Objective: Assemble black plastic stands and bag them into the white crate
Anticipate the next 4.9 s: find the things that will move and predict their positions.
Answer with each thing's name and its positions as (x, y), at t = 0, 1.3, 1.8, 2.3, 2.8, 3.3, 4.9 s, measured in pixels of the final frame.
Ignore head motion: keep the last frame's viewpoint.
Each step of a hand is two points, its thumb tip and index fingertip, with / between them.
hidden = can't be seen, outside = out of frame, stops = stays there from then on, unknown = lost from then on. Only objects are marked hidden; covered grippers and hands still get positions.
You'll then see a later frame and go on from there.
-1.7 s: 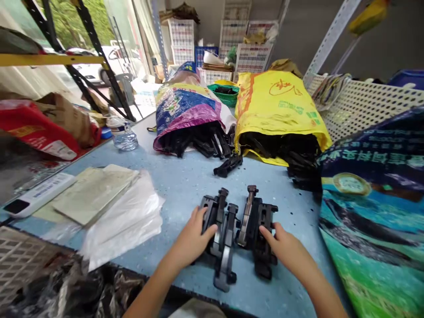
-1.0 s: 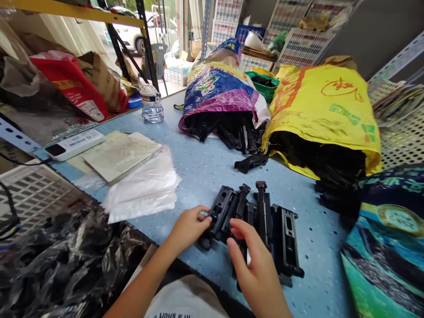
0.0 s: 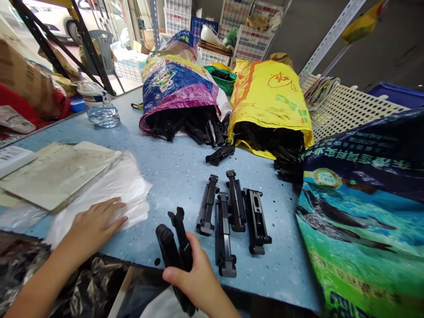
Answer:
black plastic stand: (176, 258) (169, 251) (169, 253) (169, 257) (170, 260) (163, 260) (199, 261)
clear plastic bag: hidden hidden hidden (67, 170) (116, 197) (143, 211) (179, 235)
left hand: (120, 214)/(122, 205) (102, 184)/(109, 183) (55, 168)/(51, 167) (70, 162)/(70, 169) (133, 205)/(143, 192) (147, 245)/(150, 214) (164, 230)/(172, 230)
right hand: (165, 274)/(177, 235) (165, 255)/(168, 238) unknown

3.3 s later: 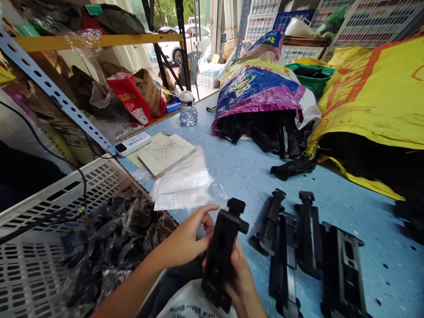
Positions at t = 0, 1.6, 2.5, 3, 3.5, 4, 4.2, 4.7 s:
black plastic stand: (223, 254) (264, 280) (283, 268) (273, 268) (264, 269) (263, 280) (259, 275) (267, 284)
clear plastic bag: (213, 201) (252, 241) (242, 203) (241, 230) (244, 238) (259, 224) (254, 232) (254, 240)
left hand: (213, 232)/(218, 207) (239, 229)/(243, 232) (236, 243)/(261, 241) (228, 240)/(254, 230) (244, 220)/(251, 204) (245, 255)/(271, 273) (230, 221)/(240, 227) (237, 232)/(251, 228)
right hand: (232, 253)/(219, 229) (269, 314)/(262, 256) (281, 237)/(253, 221) (283, 291)/(261, 239) (263, 305)/(258, 252) (257, 258)/(246, 237) (263, 262)/(253, 248) (257, 256)/(248, 244)

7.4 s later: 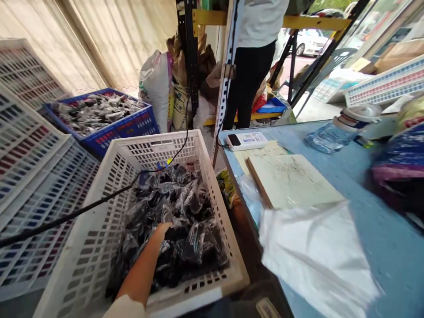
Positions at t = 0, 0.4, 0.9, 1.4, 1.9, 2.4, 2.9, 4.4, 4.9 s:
black plastic stand: hidden (194, 173) (199, 187) hidden hidden hidden hidden hidden hidden
clear plastic bag: hidden (194, 173) (199, 187) hidden hidden hidden hidden hidden hidden

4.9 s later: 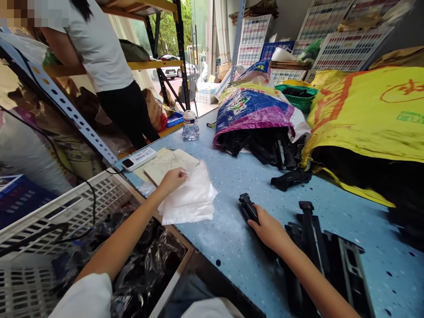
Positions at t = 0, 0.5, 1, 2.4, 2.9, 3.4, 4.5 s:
black plastic stand: (257, 225) (248, 222) (236, 220) (320, 271) (302, 274) (345, 280) (334, 256)
clear plastic bag: (191, 184) (192, 183) (184, 179) (262, 209) (301, 247) (293, 264) (322, 236)
left hand: (187, 178)/(187, 178) (190, 177)/(188, 177) (183, 165)/(180, 164) (312, 245)/(360, 268) (306, 224)/(334, 214) (284, 218)/(293, 214) (313, 253)/(311, 250)
right hand: (252, 220)/(252, 207) (244, 216)/(244, 201) (235, 222)/(231, 203) (304, 256)/(288, 235) (319, 296)/(294, 260) (349, 263)/(330, 240) (341, 242)/(340, 235)

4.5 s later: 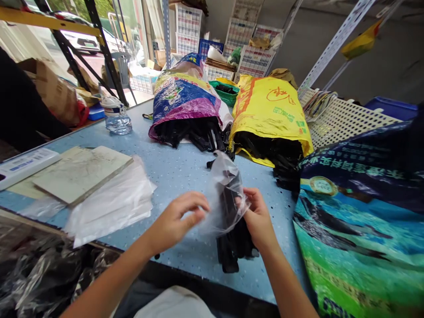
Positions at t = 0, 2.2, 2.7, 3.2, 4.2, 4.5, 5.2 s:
black plastic stand: (233, 208) outside outside hidden hidden hidden hidden
black plastic stand: (227, 247) (227, 247) (227, 247) (227, 247) (206, 222) (196, 237) (227, 236)
clear plastic bag: (224, 196) outside outside hidden hidden hidden hidden
clear plastic bag: hidden hidden hidden hidden (101, 179) (125, 175) (210, 206)
left hand: (213, 210)/(216, 209) outside outside (76, 226)/(95, 218) (87, 194)/(95, 194) (137, 179)/(142, 184) (198, 216)/(202, 201)

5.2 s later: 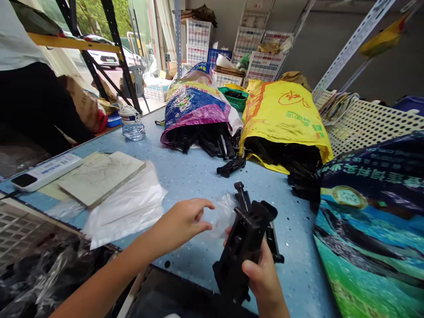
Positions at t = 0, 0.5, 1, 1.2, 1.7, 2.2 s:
black plastic stand: (242, 252) (233, 256) (245, 243) (238, 237) (202, 227) (188, 224)
clear plastic bag: (222, 216) (214, 214) (218, 205) (222, 208) (195, 208) (192, 211)
left hand: (210, 226)/(213, 210) (211, 204)/(207, 211) (222, 237)/(219, 243) (221, 254)/(217, 266) (205, 203)/(202, 199) (195, 230)/(188, 208)
right hand: (247, 261)/(239, 224) (240, 275)/(227, 246) (233, 237)/(235, 226) (228, 231)/(236, 216) (205, 255)/(214, 226) (187, 252)/(197, 245)

